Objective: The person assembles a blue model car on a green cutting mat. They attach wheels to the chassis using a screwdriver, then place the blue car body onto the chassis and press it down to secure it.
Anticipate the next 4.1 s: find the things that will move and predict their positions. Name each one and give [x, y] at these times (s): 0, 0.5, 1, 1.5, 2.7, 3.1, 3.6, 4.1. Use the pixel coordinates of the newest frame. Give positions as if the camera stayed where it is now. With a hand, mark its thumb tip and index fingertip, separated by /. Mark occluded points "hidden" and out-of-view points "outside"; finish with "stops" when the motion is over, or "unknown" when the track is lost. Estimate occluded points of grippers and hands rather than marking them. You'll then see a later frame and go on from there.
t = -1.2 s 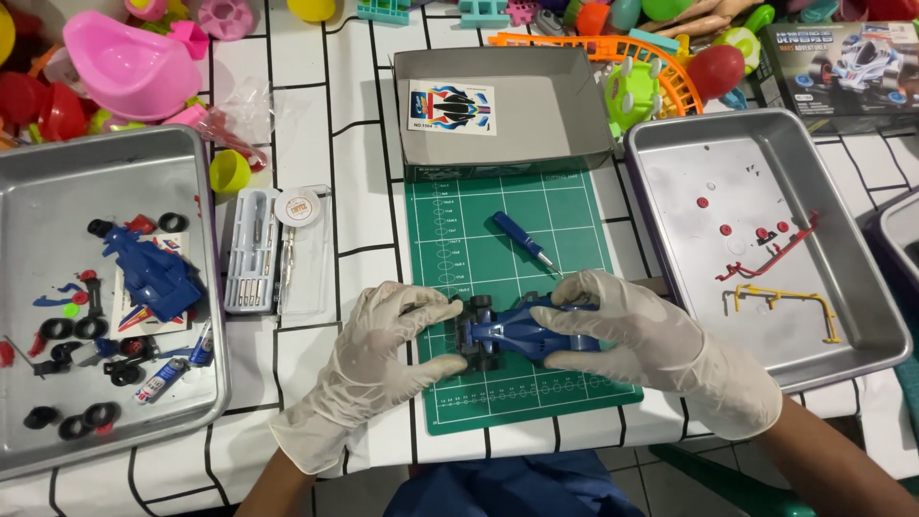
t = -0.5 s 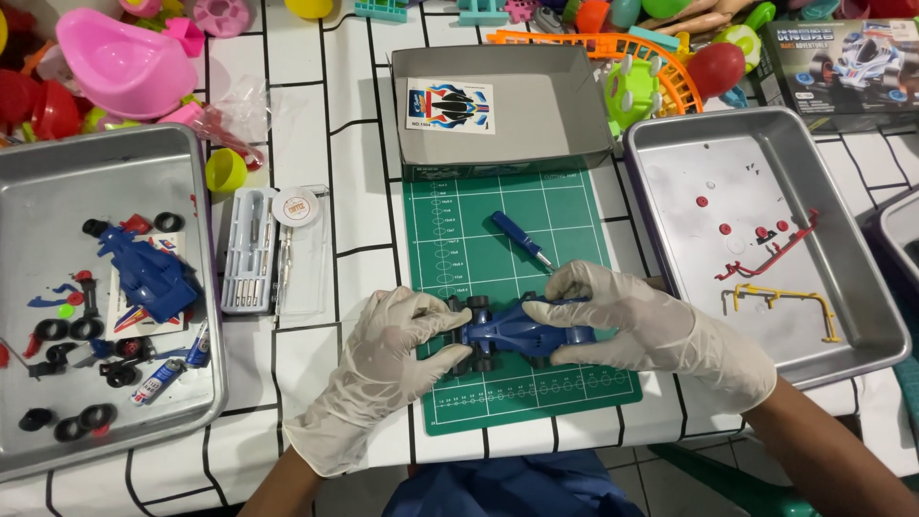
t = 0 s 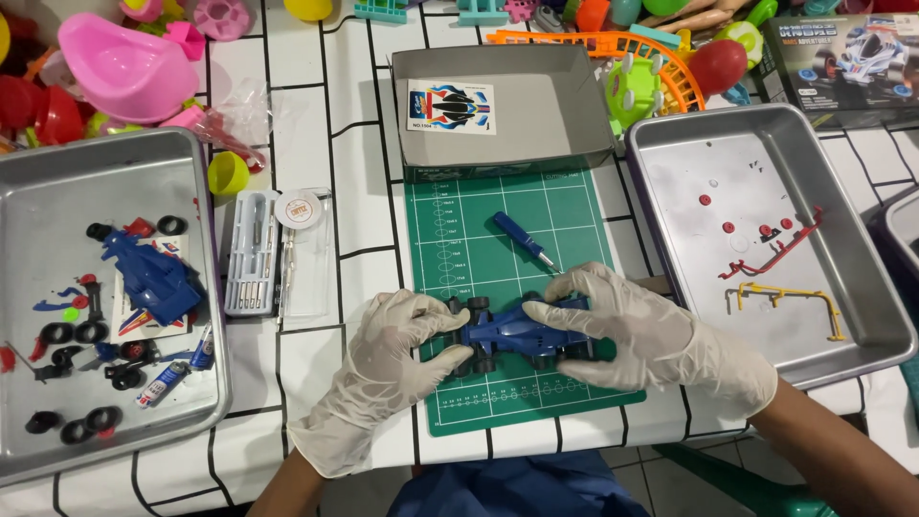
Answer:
blue model car body shell: [527, 332] [524, 337] [519, 333] [525, 332] [576, 396] [578, 432] [596, 446] [595, 452]
left hand: [483, 350]/[459, 323] [467, 347]/[462, 329] [460, 345]/[462, 318] [467, 347]/[456, 321] [492, 405]/[494, 346] [521, 449]/[520, 389] [546, 471]/[540, 408] [545, 476]/[538, 429]
right hand: [559, 366]/[531, 313] [549, 376]/[520, 315] [534, 349]/[505, 312] [544, 354]/[512, 311] [573, 436]/[582, 369] [574, 462]/[586, 408] [585, 477]/[601, 424] [591, 489]/[602, 428]

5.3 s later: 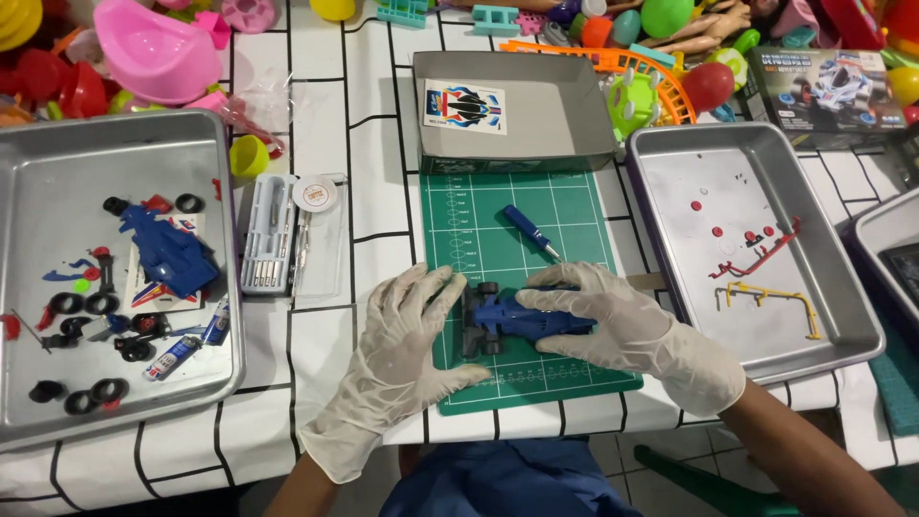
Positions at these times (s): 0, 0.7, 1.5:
left hand: [491, 381]/[463, 279] [487, 363]/[477, 288] [484, 370]/[473, 294]
right hand: [544, 348]/[522, 298] [531, 347]/[514, 298] [521, 344]/[512, 306]

